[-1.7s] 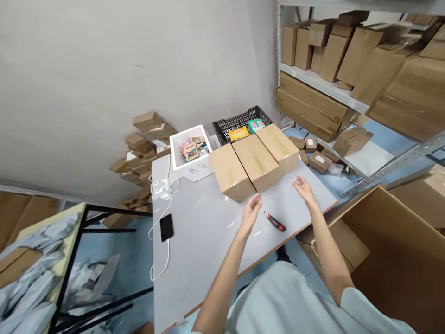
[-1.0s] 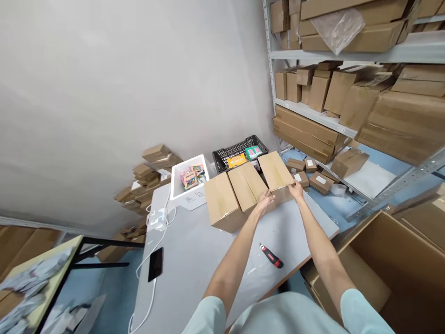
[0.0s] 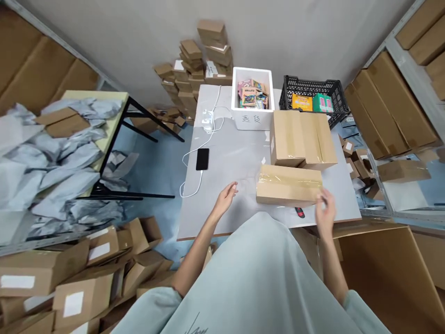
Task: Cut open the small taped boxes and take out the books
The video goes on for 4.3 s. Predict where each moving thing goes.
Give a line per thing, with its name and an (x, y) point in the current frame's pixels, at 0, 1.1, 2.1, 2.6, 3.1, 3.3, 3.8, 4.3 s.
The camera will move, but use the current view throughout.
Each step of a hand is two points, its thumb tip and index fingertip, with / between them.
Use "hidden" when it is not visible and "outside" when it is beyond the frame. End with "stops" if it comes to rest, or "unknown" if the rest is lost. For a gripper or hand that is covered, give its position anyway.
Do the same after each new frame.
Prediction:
small taped cardboard box: (289, 186) (249, 204) (252, 200) (261, 202) (260, 195) (261, 201) (261, 199) (264, 197)
left hand: (238, 185)/(240, 183) (211, 202)/(218, 198) unknown
right hand: (315, 196)/(315, 191) (288, 197)/(283, 198) (298, 201)/(292, 194) (302, 201)/(296, 198) (293, 207)/(288, 201) (296, 206)/(293, 199) (291, 209)/(289, 199) (296, 208)/(291, 203)

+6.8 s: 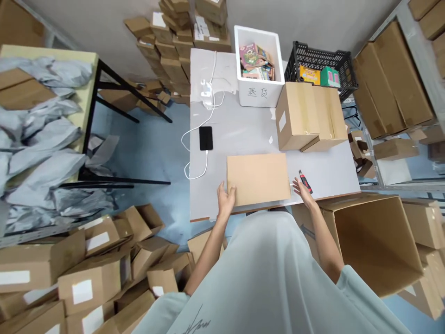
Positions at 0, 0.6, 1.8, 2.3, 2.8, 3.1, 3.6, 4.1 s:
small taped cardboard box: hidden (246, 176) (246, 176) (250, 179) (261, 176) (273, 164) (277, 167) (276, 167)
red and black utility knife: (305, 182) (305, 182) (305, 182) (300, 174) (294, 164) (313, 169) (317, 161) (262, 173)
taped cardboard box with white label: (297, 116) (295, 116) (319, 113) stops
taped cardboard box: (330, 117) (329, 117) (353, 110) stops
right hand: (297, 178)/(294, 176) (334, 138)/(340, 142) (317, 159)/(318, 159) (295, 173)/(298, 174) (292, 157)/(293, 162) (313, 164)/(311, 167) (316, 157)/(314, 158) (260, 175)/(261, 177)

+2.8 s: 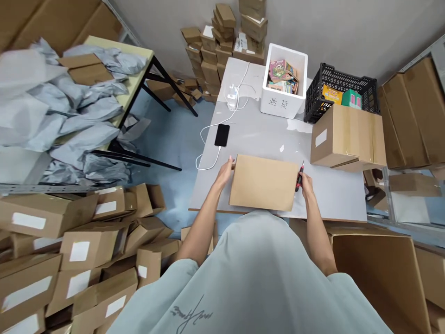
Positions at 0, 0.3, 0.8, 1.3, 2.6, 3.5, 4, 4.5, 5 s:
small taped cardboard box: (264, 183) (279, 173) (282, 177) (281, 177) (280, 177) (281, 177) (278, 176) (263, 175) (300, 181)
red and black utility knife: (300, 177) (318, 186) (324, 179) (267, 179) (257, 173) (317, 181) (356, 185) (310, 185) (340, 175)
left hand: (230, 156)/(237, 160) (246, 170)/(245, 164) (254, 181)/(249, 168) (254, 182)/(256, 168) (254, 181)/(255, 166) (265, 180)/(259, 166) (260, 178)/(254, 165) (236, 176)/(230, 167) unknown
right hand: (299, 170)/(299, 175) (319, 182)/(316, 184) (323, 175)/(321, 176) (263, 181)/(263, 183) (256, 175)/(265, 175) (316, 183)/(318, 183) (347, 186)/(352, 189) (304, 178)/(307, 189) (331, 176)/(335, 183)

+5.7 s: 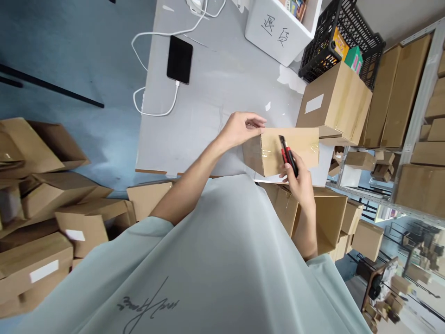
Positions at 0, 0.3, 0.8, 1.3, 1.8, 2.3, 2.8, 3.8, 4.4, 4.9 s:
small taped cardboard box: (282, 151) (282, 150) (280, 150) (280, 148) (282, 151) (287, 153) (290, 151) (289, 149) (269, 148) (268, 146)
red and black utility knife: (289, 157) (272, 156) (269, 154) (263, 148) (266, 166) (269, 178) (285, 171) (323, 150) (300, 161) (303, 163)
left hand: (266, 131)/(266, 124) (264, 131)/(265, 125) (266, 132)/(265, 125) (263, 131)/(266, 125) (262, 137)/(265, 131) (264, 137)/(264, 132) (269, 139)/(261, 129) (269, 161)/(259, 131) (274, 150)/(280, 126) (298, 155)/(299, 147)
right hand: (287, 164)/(289, 150) (273, 162)/(270, 145) (270, 161)/(269, 145) (266, 174)/(265, 149) (272, 192)/(269, 167) (277, 200)/(271, 177) (293, 188)/(288, 168) (320, 158)/(326, 146) (299, 169)/(301, 157) (303, 170)/(305, 158)

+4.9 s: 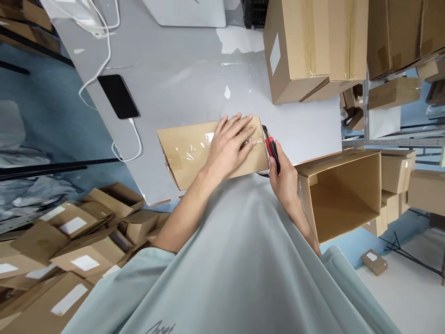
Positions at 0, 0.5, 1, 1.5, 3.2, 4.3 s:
small taped cardboard box: (211, 150) (211, 148) (213, 151) (217, 151) (256, 145) (237, 153)
red and black utility knife: (271, 148) (267, 144) (266, 144) (271, 163) (304, 131) (234, 165)
right hand: (271, 159)/(274, 139) (270, 156)/(270, 140) (267, 160)/(265, 143) (276, 183)/(273, 160) (298, 138)/(300, 140) (247, 169)/(235, 159)

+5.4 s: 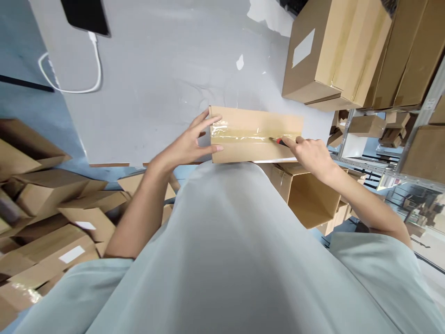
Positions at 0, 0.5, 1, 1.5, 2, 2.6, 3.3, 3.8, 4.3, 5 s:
small taped cardboard box: (256, 135) (256, 136) (246, 134) (229, 133) (269, 135) (270, 128) (265, 129) (262, 129) stops
red and black utility knife: (280, 141) (308, 142) (318, 133) (286, 142) (312, 134) (313, 131) (297, 135) (235, 143) (230, 140) (229, 147)
left hand: (224, 152)/(222, 117) (230, 149)/(220, 116) (214, 143)/(197, 112) (169, 141)/(154, 112) unknown
right hand: (301, 149)/(284, 138) (320, 145)/(309, 140) (315, 138)/(314, 140) (280, 139)/(280, 146) (305, 135)/(307, 145) (305, 134)/(306, 142) (288, 144)/(297, 126) (236, 156)/(238, 133) (231, 158)/(236, 130) (235, 170)/(236, 146)

